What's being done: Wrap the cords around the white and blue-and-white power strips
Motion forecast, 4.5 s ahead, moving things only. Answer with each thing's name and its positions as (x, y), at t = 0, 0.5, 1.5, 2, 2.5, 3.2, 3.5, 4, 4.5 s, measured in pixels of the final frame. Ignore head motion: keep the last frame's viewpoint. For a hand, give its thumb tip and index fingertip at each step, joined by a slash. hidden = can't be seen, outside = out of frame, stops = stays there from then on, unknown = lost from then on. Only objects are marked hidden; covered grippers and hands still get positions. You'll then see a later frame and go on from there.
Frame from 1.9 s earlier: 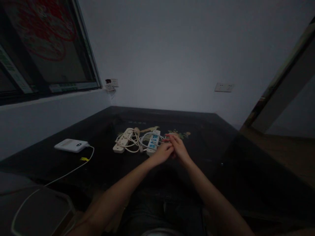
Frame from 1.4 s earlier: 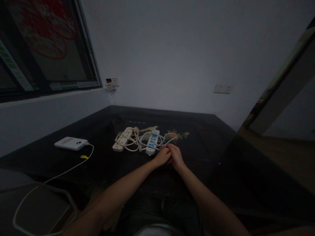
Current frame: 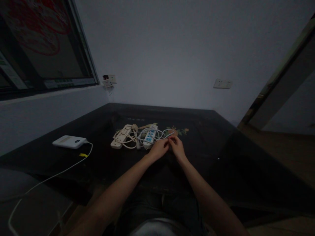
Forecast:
blue-and-white power strip with cord: (150, 136) (152, 133) (153, 130) stops
left hand: (167, 144)/(170, 142) (159, 141)/(158, 134) (156, 135)/(157, 130) (175, 141)/(175, 147) (173, 142)/(174, 147) stops

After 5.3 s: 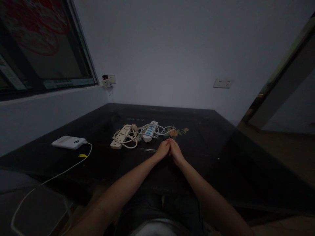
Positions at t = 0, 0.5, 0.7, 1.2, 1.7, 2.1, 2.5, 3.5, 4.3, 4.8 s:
blue-and-white power strip with cord: (150, 131) (150, 131) (150, 131) (150, 131) (150, 131) (150, 131) (150, 131) (151, 131) (171, 150) (175, 154)
right hand: (168, 139)/(167, 143) (168, 138)/(167, 143) (168, 139)/(167, 143) (168, 139)/(167, 143) (168, 139)/(167, 143) (168, 139)/(167, 144) (167, 138)/(166, 142) (157, 133)/(159, 125) (180, 154)/(177, 148) (195, 157)/(190, 150)

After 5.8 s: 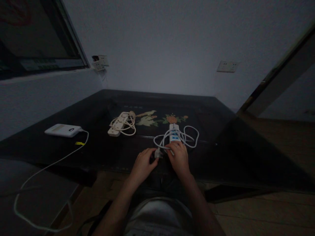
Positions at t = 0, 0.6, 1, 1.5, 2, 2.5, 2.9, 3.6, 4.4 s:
left hand: (157, 159)/(159, 152) (159, 145)/(155, 135) (161, 145)/(160, 141) (156, 126)/(157, 122) (155, 127)/(158, 129) (159, 130)/(160, 125) (165, 136)/(162, 138) (160, 136)/(161, 136) (159, 134)/(158, 136)
right hand: (168, 149)/(165, 148) (166, 150)/(163, 149) (165, 152)/(161, 150) (172, 129)/(169, 130) (172, 132)/(173, 129) (167, 135)/(164, 133) (172, 135)/(176, 135) (235, 119)/(234, 116) (218, 115)/(216, 114)

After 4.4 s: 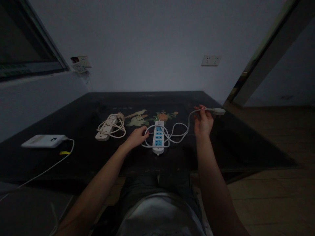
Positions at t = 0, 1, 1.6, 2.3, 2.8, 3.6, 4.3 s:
right hand: (202, 107)/(201, 107) (193, 118)/(191, 125) (186, 122)/(185, 125) (189, 123)/(189, 121) (190, 126)/(188, 124) (191, 106)/(189, 109) (188, 100)/(189, 103)

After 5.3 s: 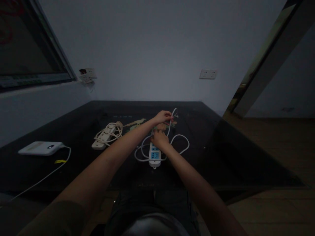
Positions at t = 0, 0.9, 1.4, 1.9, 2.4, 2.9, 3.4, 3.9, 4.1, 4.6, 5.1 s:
blue-and-white power strip with cord: (155, 151) (161, 149) (158, 148) (155, 147) (155, 148) (156, 143) (158, 149) (156, 144) stops
left hand: (175, 118)/(173, 118) (136, 99)/(135, 99) (123, 92)/(120, 92) (128, 96)/(127, 96) (150, 116)/(148, 115) (185, 169)/(185, 166) (162, 149)/(165, 149) (160, 164)/(163, 163) (157, 165)/(162, 164) (154, 162)/(161, 154) (175, 157)/(178, 140)
right hand: (150, 138)/(154, 131) (155, 134)/(155, 128) (154, 137)/(153, 130) (177, 149)/(174, 147) (164, 170)/(158, 169) (182, 147)/(167, 146) (210, 149)/(199, 148) (200, 128)/(199, 124) (198, 132)/(198, 126) (196, 140)/(198, 135) (183, 164)/(183, 164)

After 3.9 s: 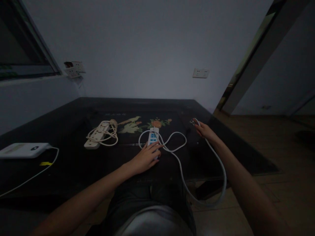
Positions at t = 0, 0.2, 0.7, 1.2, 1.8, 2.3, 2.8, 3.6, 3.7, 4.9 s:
blue-and-white power strip with cord: (153, 142) (153, 142) (153, 142) (152, 142) (152, 143) (153, 142) (153, 142) (152, 144) (152, 144) (153, 134)
left hand: (157, 161)/(160, 159) (155, 162)/(159, 160) (152, 158)/(159, 150) (171, 153)/(174, 137) (169, 149)/(172, 140) (169, 152)/(171, 149) (165, 150)/(170, 141) (145, 128)/(145, 126) (146, 131)/(148, 126) (144, 152)/(144, 151)
right hand: (194, 125)/(193, 121) (192, 128)/(192, 123) (191, 136)/(192, 131) (179, 159)/(179, 159) (185, 145)/(183, 141) (189, 127)/(186, 123) (178, 140)/(176, 129) (136, 178)/(128, 170) (134, 181)/(127, 174) (152, 146)/(146, 143)

